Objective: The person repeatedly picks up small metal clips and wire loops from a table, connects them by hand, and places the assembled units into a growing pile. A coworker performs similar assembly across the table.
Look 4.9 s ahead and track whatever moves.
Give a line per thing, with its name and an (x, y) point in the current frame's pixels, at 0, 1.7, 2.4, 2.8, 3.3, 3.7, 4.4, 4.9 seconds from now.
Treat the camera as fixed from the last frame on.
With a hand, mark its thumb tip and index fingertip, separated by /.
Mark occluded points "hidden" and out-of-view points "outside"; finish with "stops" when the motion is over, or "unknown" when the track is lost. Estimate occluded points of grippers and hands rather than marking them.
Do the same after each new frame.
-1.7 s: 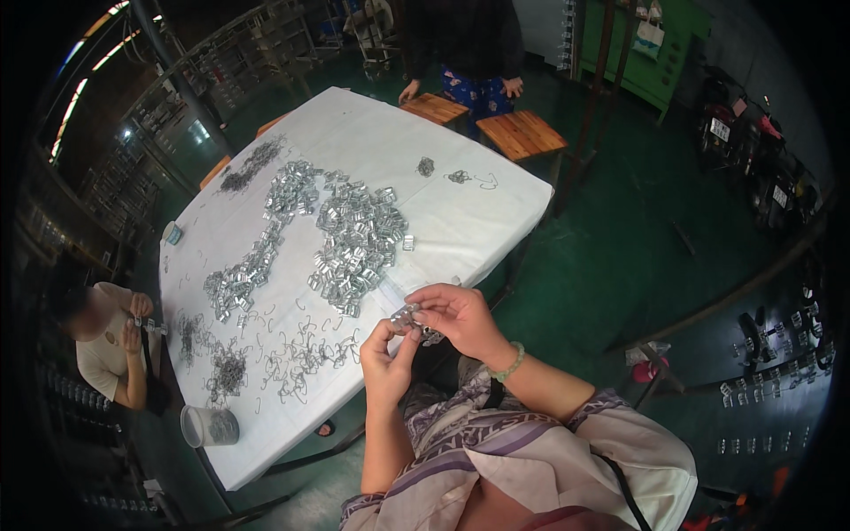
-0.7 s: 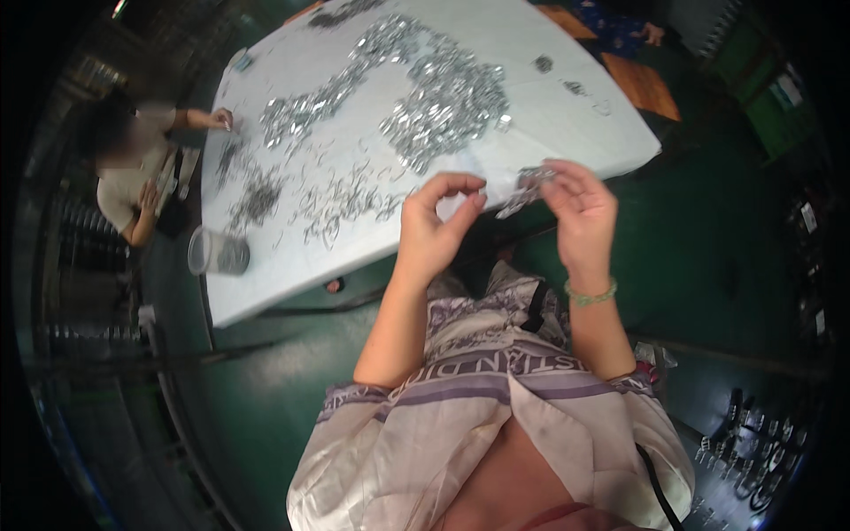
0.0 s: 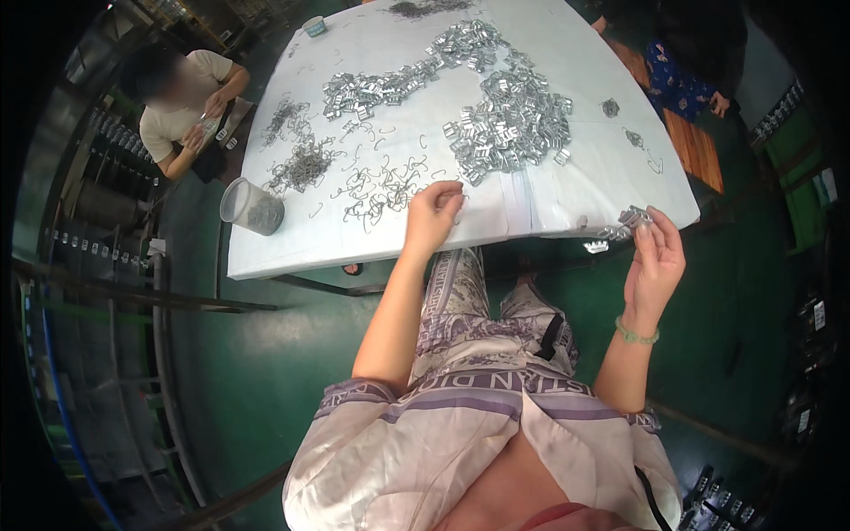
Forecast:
chain of linked metal clips: (619, 228) (571, 220) (561, 265) (553, 255) (530, 248) (535, 242) (528, 236) (531, 247)
left hand: (462, 200)/(457, 186) (456, 111)/(440, 95) (441, 147)/(440, 143) (378, 179)/(378, 178) (410, 149)/(409, 151) (423, 140)/(423, 143) (514, 230)/(511, 227) (523, 235)/(522, 227)
right hand: (640, 229)/(648, 209) (590, 223)/(598, 206) (583, 263)/(591, 242) (566, 256)/(572, 239) (547, 250)/(550, 232) (548, 247)/(552, 230) (540, 243)/(541, 227) (538, 253)/(539, 238)

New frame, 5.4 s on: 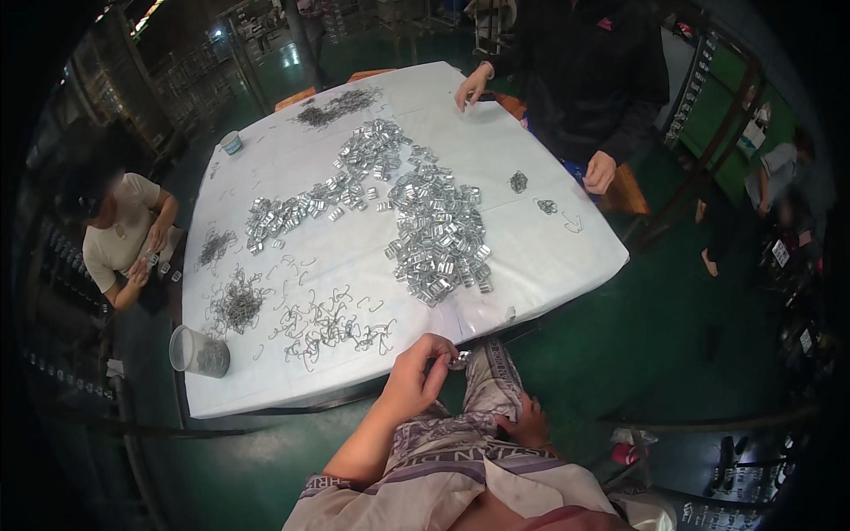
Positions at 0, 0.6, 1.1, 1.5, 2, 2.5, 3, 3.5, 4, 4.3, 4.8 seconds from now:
chain of linked metal clips: (460, 358) (454, 362) (446, 370) (445, 370) (450, 357) (448, 359) (458, 362) (454, 366) (457, 371) (459, 369) (461, 365)
ridged silver metal clip: hidden hidden (485, 268) (506, 261) (463, 344) (455, 348) (459, 354) hidden hidden hidden hidden
bent wire hook: hidden hidden hidden hidden hidden hidden hidden hidden (308, 262) (406, 326) (454, 357)
left hand: (445, 358)/(444, 355) (440, 363)/(440, 359) (434, 371)/(433, 368) (435, 370)/(433, 366) (444, 356)/(443, 352) (445, 365)/(441, 360) (449, 369)/(443, 359) (294, 280)/(295, 280) (302, 275)/(303, 275) (400, 324)/(399, 325) (446, 361)/(445, 358)
right hand: (496, 418)/(523, 391) (523, 400)/(538, 390) (483, 272)/(492, 259) (501, 264)/(504, 265) (466, 358)/(455, 334) (466, 351)/(460, 322) (469, 357)/(470, 328) (482, 362)/(483, 335) (480, 369)/(479, 343) (475, 364)/(476, 338) (471, 364)/(473, 339)

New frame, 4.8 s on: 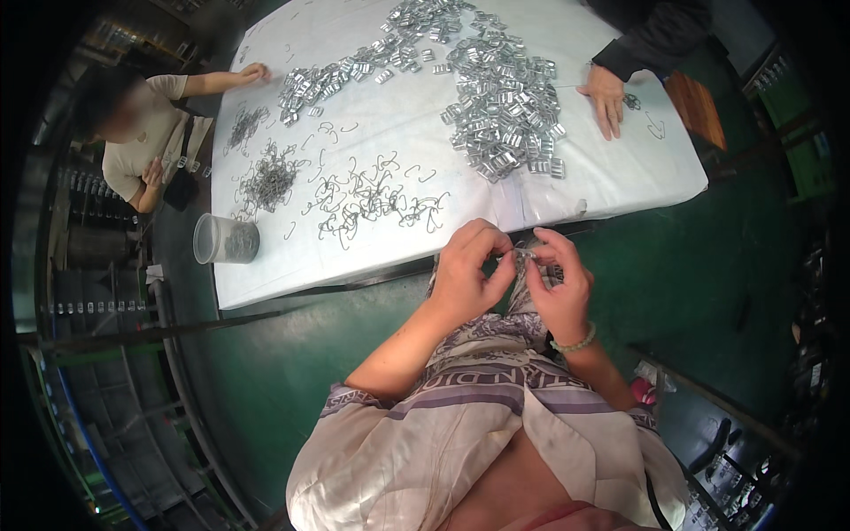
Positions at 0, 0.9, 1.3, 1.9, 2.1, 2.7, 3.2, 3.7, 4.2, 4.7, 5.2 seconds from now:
chain of linked metal clips: (522, 260) (517, 263) (521, 263) (513, 266) (512, 264) (513, 255) (518, 270) (525, 272) (530, 281) (524, 257) (524, 267)
ridged silver metal clip: (558, 169) (558, 169) (558, 169) (557, 168) (558, 164) (548, 230) (531, 251) (526, 268) hidden hidden hidden
bent wire hook: hidden hidden hidden hidden hidden hidden hidden hidden hidden (325, 125) (520, 253)
left hand: (505, 253)/(504, 249) (504, 258)/(503, 254) (506, 259)/(505, 255) (503, 266)/(507, 262) (501, 267)/(502, 263) (508, 260)/(508, 255) (509, 273)/(511, 268) (507, 285)/(505, 276) (354, 134)/(354, 136) (355, 139)/(351, 137) (506, 263)/(507, 257)
right hand: (532, 262)/(541, 232) (528, 262)/(535, 235) (529, 261)/(536, 236) (553, 182)/(565, 164) (552, 172)/(562, 160) (542, 245)/(541, 227) (539, 265)/(535, 233) (537, 271)/(543, 248) (541, 278)/(551, 256) (544, 264)/(555, 243) (539, 267)/(547, 246)

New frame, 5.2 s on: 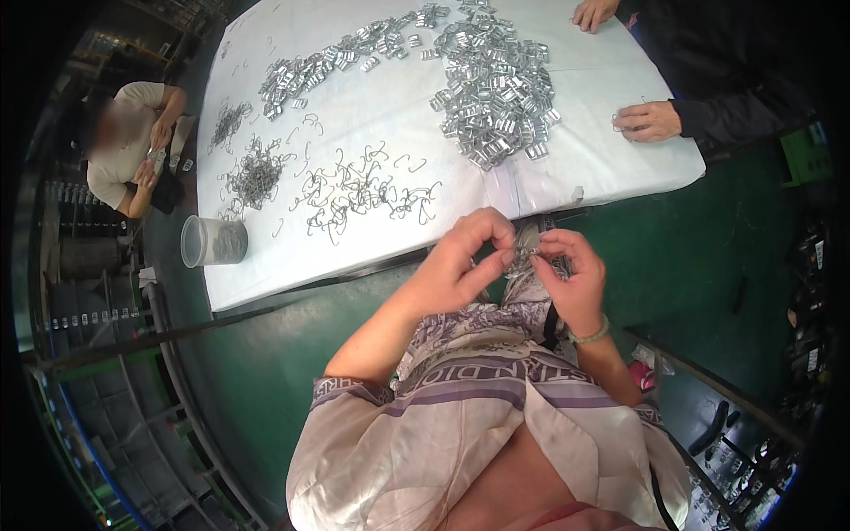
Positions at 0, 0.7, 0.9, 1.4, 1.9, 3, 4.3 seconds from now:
ridged silver metal clip: (537, 150) (537, 150) (537, 150) (535, 150) (545, 166) (529, 254) hidden
left hand: (503, 256)/(504, 250) (506, 263)/(509, 255) (500, 259)/(505, 257) (501, 267)/(504, 264) (502, 254)/(503, 248) (511, 267)/(504, 258) (294, 155)/(286, 158)
right hand: (537, 258)/(545, 236) (528, 264)/(536, 242) (525, 265)/(531, 243) (531, 157)/(545, 146) (553, 168)/(546, 173) (542, 253)/(532, 243) (530, 256)/(524, 249)

